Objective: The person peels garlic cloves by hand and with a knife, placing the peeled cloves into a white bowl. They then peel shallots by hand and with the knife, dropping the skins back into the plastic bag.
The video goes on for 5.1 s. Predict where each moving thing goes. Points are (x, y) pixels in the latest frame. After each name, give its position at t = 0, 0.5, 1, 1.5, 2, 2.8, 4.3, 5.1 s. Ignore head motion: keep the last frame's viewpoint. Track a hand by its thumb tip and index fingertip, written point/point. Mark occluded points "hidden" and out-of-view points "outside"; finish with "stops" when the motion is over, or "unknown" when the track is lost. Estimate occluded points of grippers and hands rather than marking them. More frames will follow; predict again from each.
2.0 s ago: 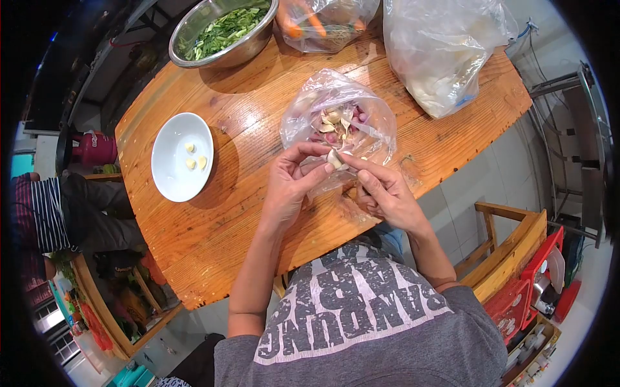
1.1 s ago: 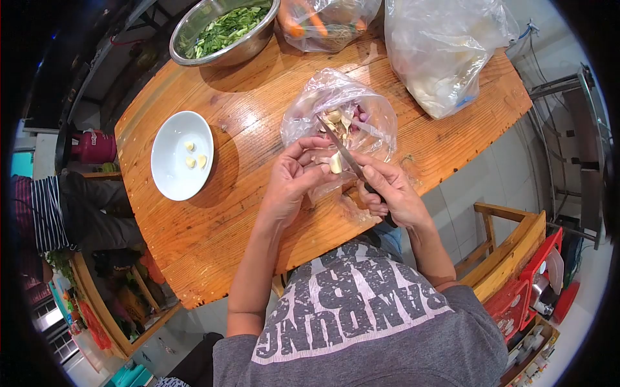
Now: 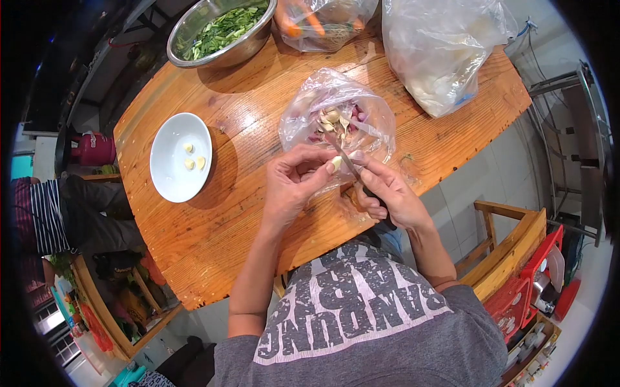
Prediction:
garlic clove: (335, 164) (337, 163) (329, 154) (326, 155) (325, 153) (323, 159) (330, 161) (327, 164)
left hand: (332, 167)/(332, 156) (332, 165)/(334, 154) (326, 160)/(319, 152) (324, 160)/(315, 152) (322, 159)/(313, 152) (318, 163)/(314, 156) (325, 164)/(322, 155) (327, 172)/(320, 159)

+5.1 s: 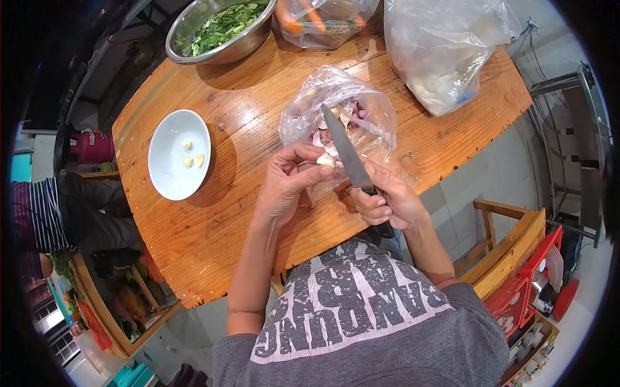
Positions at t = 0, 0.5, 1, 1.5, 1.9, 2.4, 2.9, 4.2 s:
garlic clove: (326, 162) (329, 165) (330, 163) (328, 160) (328, 161) (329, 159) (330, 159) (340, 166)
left hand: (327, 169)/(319, 157) (331, 176)/(322, 161) (332, 174)/(318, 160) (331, 172)/(319, 158) (330, 170)/(322, 156) (328, 166)/(319, 155) (324, 166)/(321, 150) (332, 175)/(333, 158)
right hand: (371, 165)/(337, 156) (362, 179)/(339, 157) (362, 179)/(338, 159) (363, 175)/(337, 156) (362, 171)/(337, 153) (358, 173)/(337, 155) (365, 164)/(339, 155) (363, 169)/(347, 160)

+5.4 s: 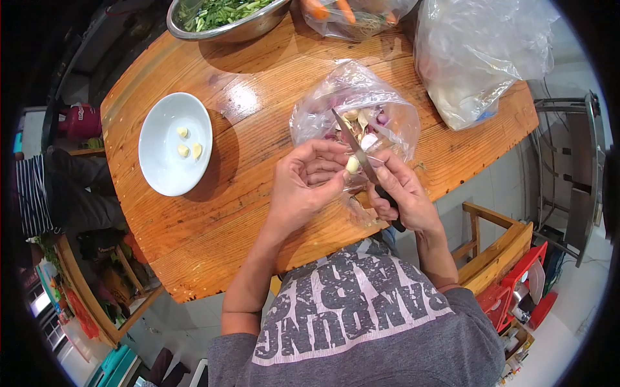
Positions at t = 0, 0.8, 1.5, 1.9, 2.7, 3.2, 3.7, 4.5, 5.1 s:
kitchen knife with black handle: (369, 171) (381, 172) (373, 166) (396, 161) (407, 148) (392, 168) (403, 194) (367, 186) (366, 187)
garlic clove: (353, 164) (342, 161) (172, 163) (192, 157) stops
garlic clove: hidden hidden hidden hidden hidden (338, 138) (359, 158) (354, 170) (357, 174)
left hand: (346, 173)/(347, 152) (338, 164)/(338, 149) (169, 167)/(167, 155) (342, 187)/(352, 169) (349, 131)/(346, 118) (337, 147)/(339, 134) (360, 169)/(360, 152) (349, 173)/(348, 157) (350, 174)/(345, 166)
right hand: (382, 169)/(364, 163) (392, 171)/(368, 154) (370, 175)/(375, 158) (384, 174)/(388, 152) (402, 155)/(402, 124) (388, 170)/(381, 142) (408, 182)/(394, 145) (370, 196)/(361, 161) (370, 198)/(358, 168)

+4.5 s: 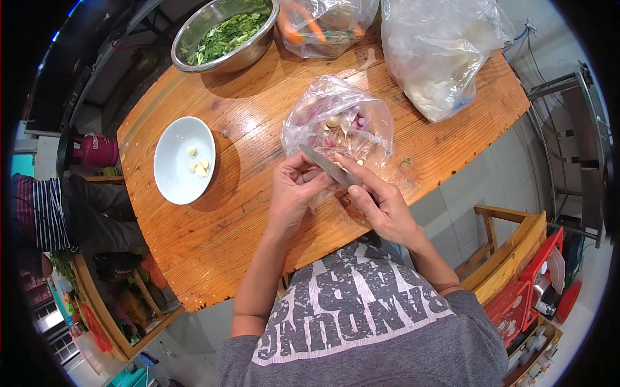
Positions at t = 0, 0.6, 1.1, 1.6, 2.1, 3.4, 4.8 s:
kitchen knife with black handle: (349, 181) (348, 182) (343, 179) (353, 174) (359, 166) (349, 178) (386, 146)
garlic clove: (336, 169) (339, 172) (340, 175) (338, 177) (333, 170) (332, 165) (197, 180)
left hand: (331, 172)/(330, 158) (332, 172)/(328, 166) (338, 176)/(333, 172) (329, 182)/(321, 168) (329, 172)/(331, 149) (331, 167)/(326, 150) (343, 131)/(348, 122)
right hand: (352, 189)/(341, 160) (352, 191)/(340, 166) (352, 187)/(344, 174) (367, 169)/(352, 174) (369, 156)/(354, 160) (358, 174)/(337, 159) (386, 160)/(389, 110)

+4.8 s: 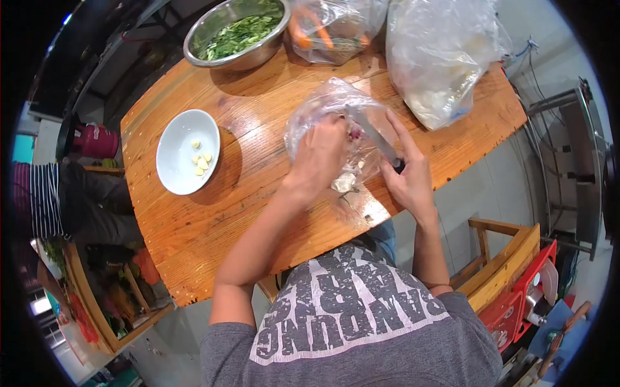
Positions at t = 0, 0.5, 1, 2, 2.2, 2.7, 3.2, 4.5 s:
kitchen knife with black handle: (387, 150) (391, 160) (391, 169) (381, 163) (389, 160) (365, 190) (414, 187) (349, 189)
garlic clove: hidden hidden (329, 167) (317, 167) (333, 168) (327, 173) (330, 184) (338, 181)
left hand: (347, 133)/(352, 126) (346, 146)/(342, 137) (334, 164)/(326, 156) (325, 172)/(317, 154) (335, 175)/(333, 157) (327, 180)/(328, 166) (327, 187)/(328, 174) (337, 184)/(334, 177)
right hand: (386, 163)/(391, 116) (380, 174)/(369, 145) (378, 173)/(364, 158) (367, 174)/(371, 167) (370, 171)/(372, 156) (360, 197)/(365, 176) (383, 196)/(374, 171) (353, 199)/(344, 174)

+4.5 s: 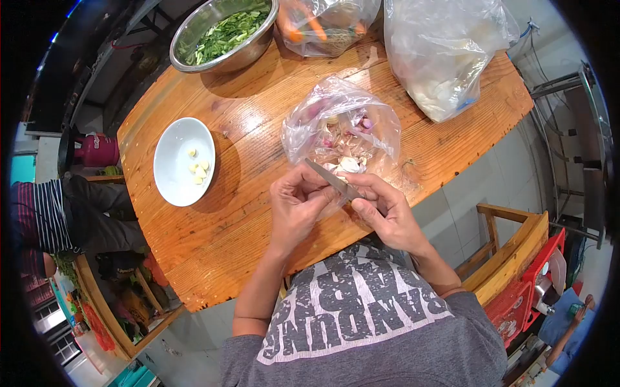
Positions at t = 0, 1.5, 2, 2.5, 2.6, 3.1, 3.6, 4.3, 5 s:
kitchen knife with black handle: (350, 193) (349, 194) (365, 176) (352, 185) (351, 184) (359, 177) (381, 184) (380, 161) (375, 151)
garlic clove: (338, 185) (337, 191) (340, 185) (337, 174) (336, 174) (335, 175) (203, 168) (194, 188) (194, 188)
left hand: (337, 188)/(333, 181) (339, 202)/(339, 180) (338, 198)/(342, 173) (335, 185)/(334, 161) (334, 182)/(332, 162) (332, 178)/(329, 164) (205, 177)/(197, 164) (343, 151)/(344, 141) (320, 129)/(326, 116)
right hand: (355, 204)/(344, 177) (364, 191)/(350, 194) (377, 174)/(360, 171) (360, 185)/(343, 163) (361, 186)/(342, 166) (368, 179)/(351, 165) (375, 201)/(378, 169) (374, 164)/(360, 134) (370, 158)/(370, 112)

